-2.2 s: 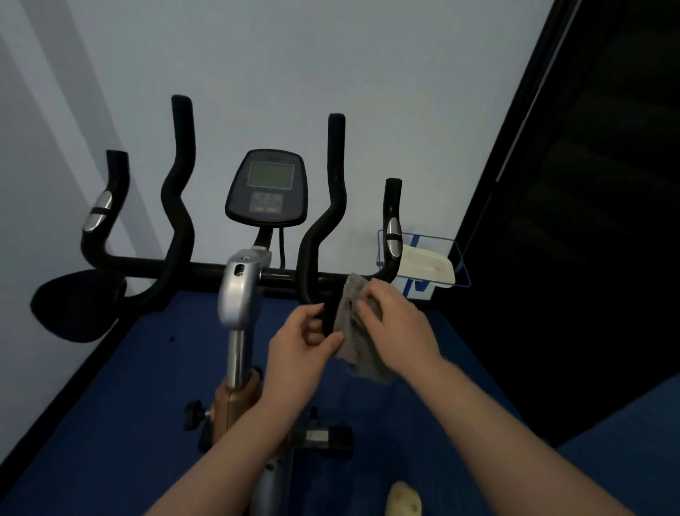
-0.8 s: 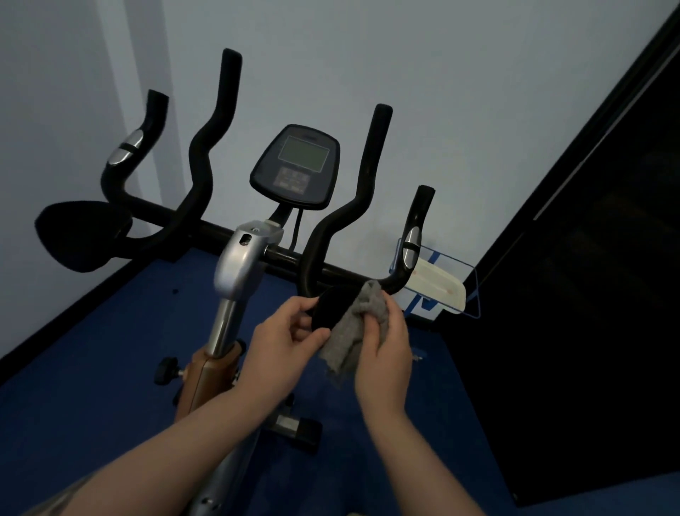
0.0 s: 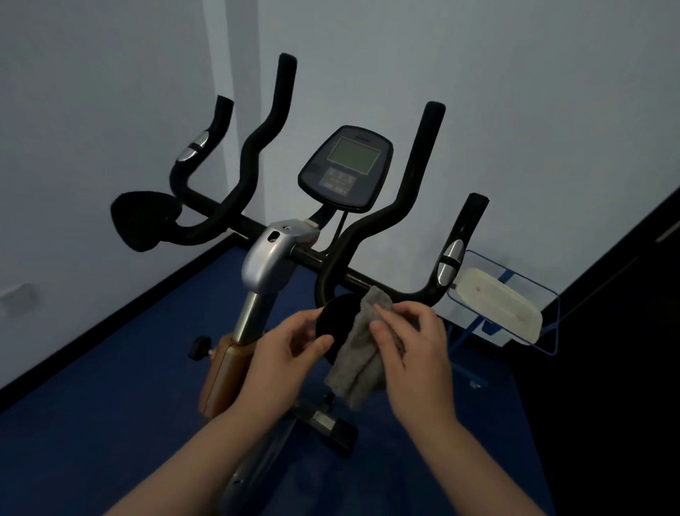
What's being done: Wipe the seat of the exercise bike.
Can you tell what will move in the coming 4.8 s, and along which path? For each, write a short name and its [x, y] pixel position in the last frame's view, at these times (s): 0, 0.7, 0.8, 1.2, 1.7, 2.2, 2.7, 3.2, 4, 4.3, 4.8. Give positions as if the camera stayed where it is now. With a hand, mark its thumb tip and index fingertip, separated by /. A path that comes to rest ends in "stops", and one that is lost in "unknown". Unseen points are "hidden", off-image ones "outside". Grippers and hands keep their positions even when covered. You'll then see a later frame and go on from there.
gray cleaning cloth: [361, 349] [358, 351] [360, 352] [367, 345] [363, 335] [367, 339] [367, 344] [361, 331] [360, 343] [364, 333] [362, 343]
left hand: [331, 341]/[332, 311] [335, 349]/[337, 321] [330, 342]/[336, 319] [329, 342]/[334, 329] [326, 340]/[325, 323] [325, 341]/[327, 325] [326, 341]/[328, 327] [321, 350]/[327, 334] [311, 316]/[321, 302] [354, 288]/[368, 280] [341, 299]/[368, 291]
right hand: [378, 322]/[375, 301] [355, 355]/[357, 349] [370, 336]/[368, 337] [379, 310]/[385, 304] [364, 294]/[362, 285] [373, 305]/[368, 283] [368, 310]/[368, 283] [345, 292]/[329, 283] [373, 305]/[373, 283] [383, 297]/[378, 288] [379, 328]/[380, 315]

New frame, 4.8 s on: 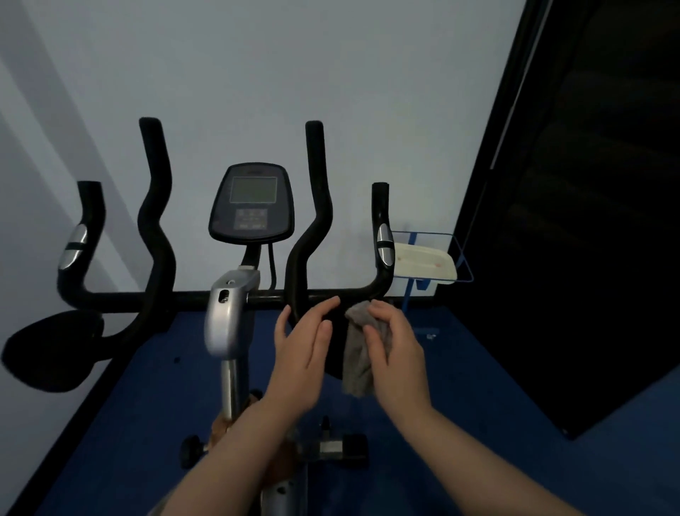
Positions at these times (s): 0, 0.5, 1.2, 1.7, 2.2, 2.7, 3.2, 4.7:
gray cleaning cloth: [360, 346] [361, 343] [366, 334] [360, 340] [361, 340] [364, 335] [356, 331] [332, 377]
left hand: [323, 319]/[340, 300] [329, 319]/[344, 303] [326, 318]/[343, 302] [328, 319]/[342, 301] [329, 320]/[342, 302] [327, 321]/[339, 302] [312, 327]/[324, 305] [310, 330]/[326, 303]
right hand: [366, 325]/[362, 314] [362, 307]/[360, 311] [359, 296]/[362, 298] [365, 318]/[365, 314] [360, 311]/[365, 318] [364, 305]/[364, 309] [347, 320]/[348, 309] [324, 374]/[325, 333]

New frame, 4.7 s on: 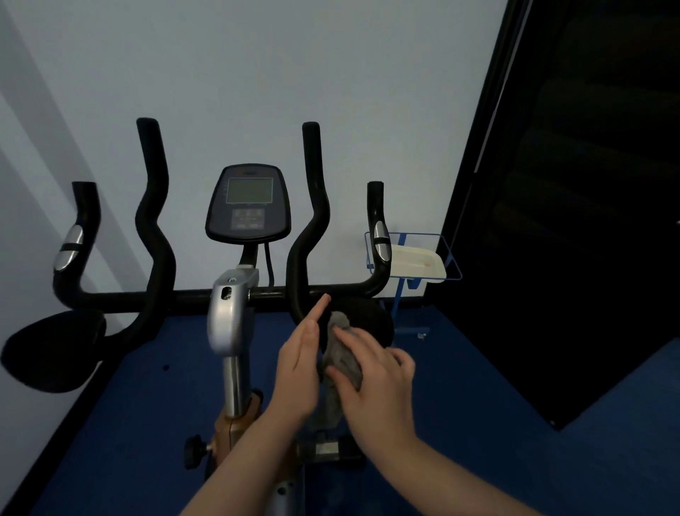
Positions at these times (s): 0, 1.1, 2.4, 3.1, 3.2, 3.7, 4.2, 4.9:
gray cleaning cloth: [337, 367] [369, 323] [377, 327] [367, 309] [369, 313] [380, 314] [389, 321] [375, 326]
left hand: [314, 322]/[328, 296] [337, 330]/[330, 295] [330, 326]/[326, 297] [396, 324]/[319, 290] [390, 325]/[317, 290] [372, 326]/[327, 290] [358, 311]/[331, 292] [337, 324]/[328, 295]
right hand: [329, 364]/[329, 325] [379, 338]/[378, 303] [372, 291]/[356, 275] [344, 247]/[329, 255] [347, 251]/[332, 259] [366, 261]/[350, 262] [402, 315]/[375, 315] [373, 318]/[372, 309]

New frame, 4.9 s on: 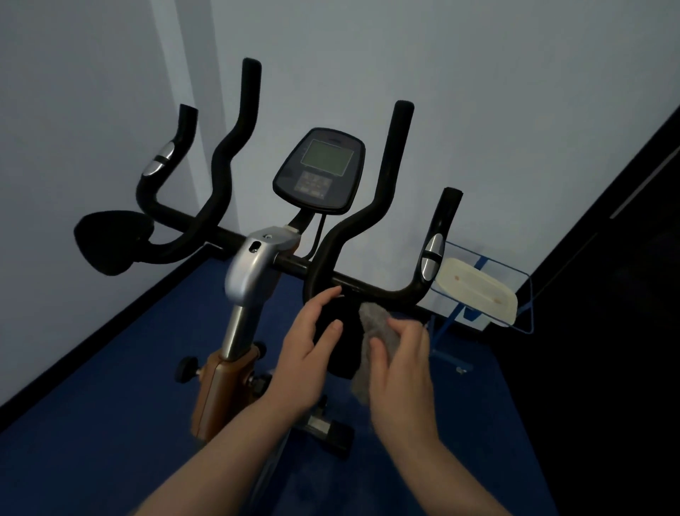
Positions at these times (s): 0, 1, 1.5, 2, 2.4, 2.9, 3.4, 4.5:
gray cleaning cloth: [373, 344] [372, 334] [349, 297] [343, 310] [350, 315] [380, 349] [373, 334] [370, 333]
left hand: [337, 322]/[342, 289] [335, 321]/[340, 291] [314, 328]/[318, 310] [311, 329]/[315, 330] [308, 328]/[313, 330] [312, 329]/[315, 332] [319, 312]/[328, 308] [316, 316]/[324, 308]
right hand: [374, 334]/[379, 324] [374, 307]/[377, 311] [336, 274]/[333, 271] [345, 283]/[333, 287] [358, 290]/[343, 294] [388, 317]/[373, 315] [392, 314]/[386, 302] [379, 297]/[373, 311]

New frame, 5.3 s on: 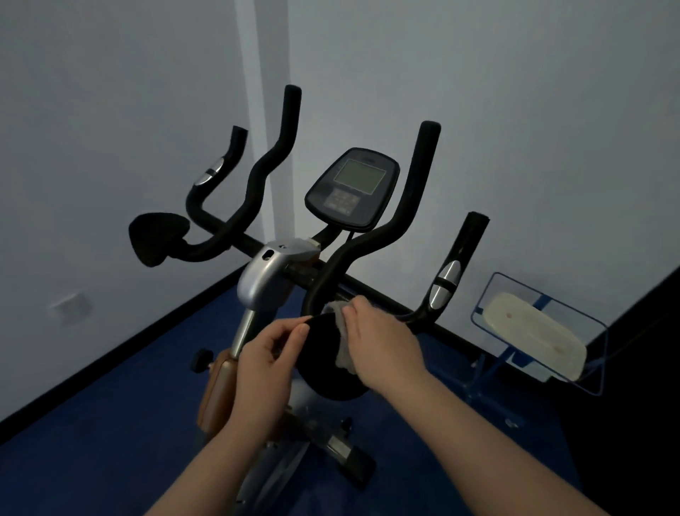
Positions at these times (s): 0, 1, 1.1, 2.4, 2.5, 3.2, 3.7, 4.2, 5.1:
gray cleaning cloth: [342, 335] [326, 323] [326, 323] [363, 356] [373, 354] [326, 336] [340, 343] [364, 326] [356, 372]
left hand: [302, 327]/[314, 319] [301, 328]/[310, 319] [300, 328]/[308, 322] [301, 324]/[315, 317] [301, 326]/[316, 318] [298, 328]/[317, 323] [316, 328]/[316, 326] [315, 328]/[316, 325] [328, 318]/[344, 309]
right hand: [346, 311]/[348, 320] [331, 314]/[330, 305] [328, 309]/[324, 305] [367, 323]/[352, 316] [375, 324]/[367, 315] [326, 336]/[333, 329] [346, 342]/[345, 326] [371, 300]/[369, 304] [371, 345]/[365, 366]

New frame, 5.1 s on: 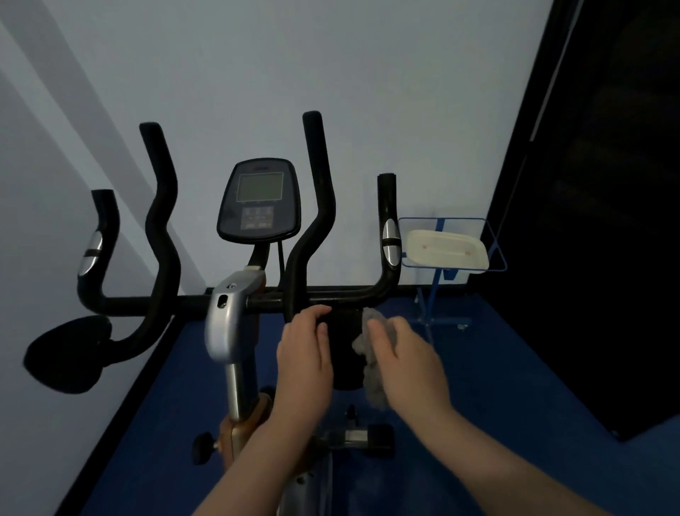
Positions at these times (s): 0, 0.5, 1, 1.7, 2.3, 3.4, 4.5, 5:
gray cleaning cloth: [372, 351] [367, 368] [373, 359] [365, 327] [333, 317] [315, 337] [382, 354] [406, 303]
left hand: [320, 323]/[329, 308] [321, 325]/[331, 308] [320, 322]/[330, 307] [315, 334]/[312, 316] [317, 344]/[323, 346] [328, 354]/[306, 374] [328, 356]/[307, 365] [358, 314]/[326, 293]
right hand: [374, 321]/[374, 343] [381, 331]/[380, 340] [372, 318]/[380, 339] [359, 313]/[357, 317] [322, 296]/[334, 310] [284, 318]/[298, 332] [376, 337]/[383, 355] [400, 282]/[402, 276]

